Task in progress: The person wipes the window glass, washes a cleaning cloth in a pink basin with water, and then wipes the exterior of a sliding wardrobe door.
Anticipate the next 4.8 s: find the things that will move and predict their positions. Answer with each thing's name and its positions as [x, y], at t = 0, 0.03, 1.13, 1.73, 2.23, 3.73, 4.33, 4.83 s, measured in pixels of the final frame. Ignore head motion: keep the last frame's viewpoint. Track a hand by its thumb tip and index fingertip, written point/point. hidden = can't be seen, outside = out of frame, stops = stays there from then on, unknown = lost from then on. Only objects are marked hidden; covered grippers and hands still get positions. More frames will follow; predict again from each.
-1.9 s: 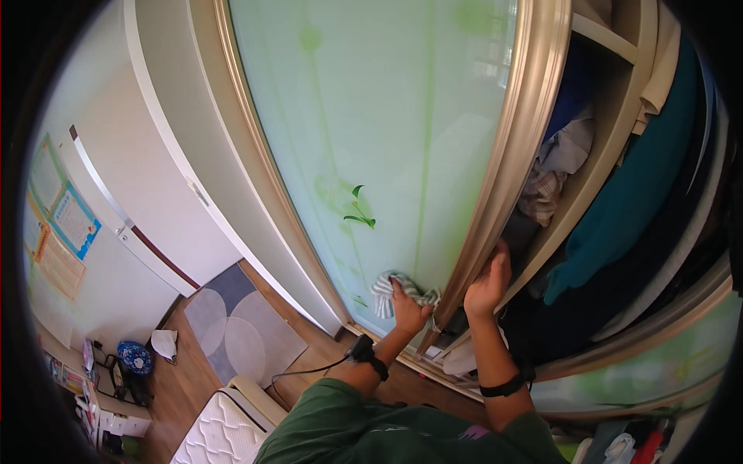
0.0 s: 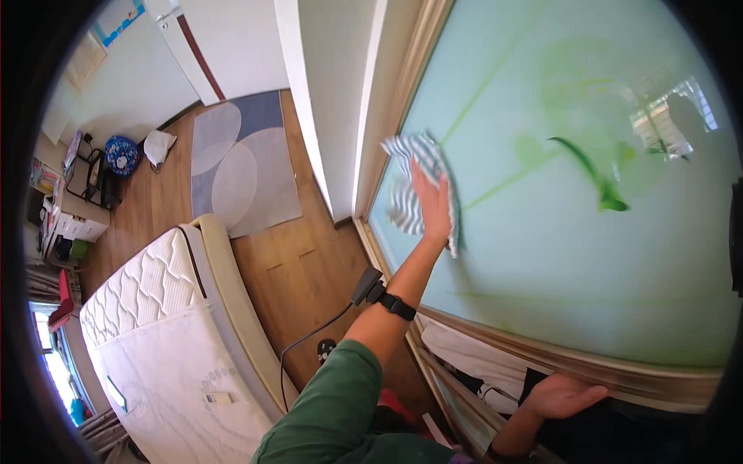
blue and white striped cloth: [419, 186] [413, 194] [447, 224] [386, 195] [400, 218] [426, 286] [455, 292] [399, 248]
left hand: [445, 182]/[417, 165] [429, 190]/[406, 179] [467, 255]/[479, 232] [397, 199]/[390, 184] [418, 223]/[403, 205] [430, 305]/[438, 295] [467, 318]/[475, 305] [410, 254]/[407, 241]
right hand: [599, 392]/[619, 364] [591, 390]/[612, 362] [457, 329]/[487, 340] [449, 320]/[478, 336] [446, 321]/[475, 334] [440, 337]/[477, 326] [459, 346]/[482, 326] [444, 334]/[471, 333]

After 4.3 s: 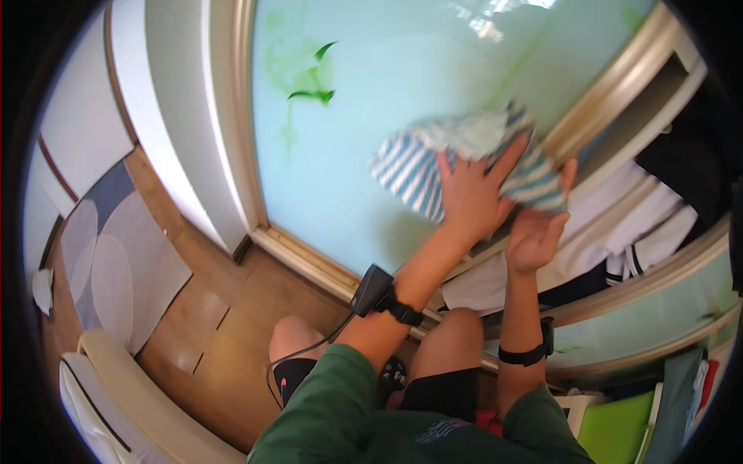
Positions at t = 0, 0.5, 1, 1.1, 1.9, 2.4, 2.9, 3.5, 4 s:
blue and white striped cloth: [464, 162] [320, 230] [284, 258] [320, 263] [278, 238] [256, 238] [263, 234] [307, 268] [366, 301]
left hand: [511, 192]/[519, 139] [340, 226]/[325, 214] [296, 253]/[291, 252] [337, 261]/[327, 260] [290, 233]/[290, 233] [252, 234]/[250, 227] [262, 226]/[257, 231] [303, 254]/[303, 262] [370, 290]/[367, 297]
right hand: [566, 214]/[556, 163] [539, 203]/[567, 166] [537, 205]/[559, 166] [538, 205]/[567, 166] [570, 221]/[579, 172] [529, 203]/[563, 166] [541, 214]/[562, 177] [539, 219]/[537, 185] [533, 205]/[565, 168]

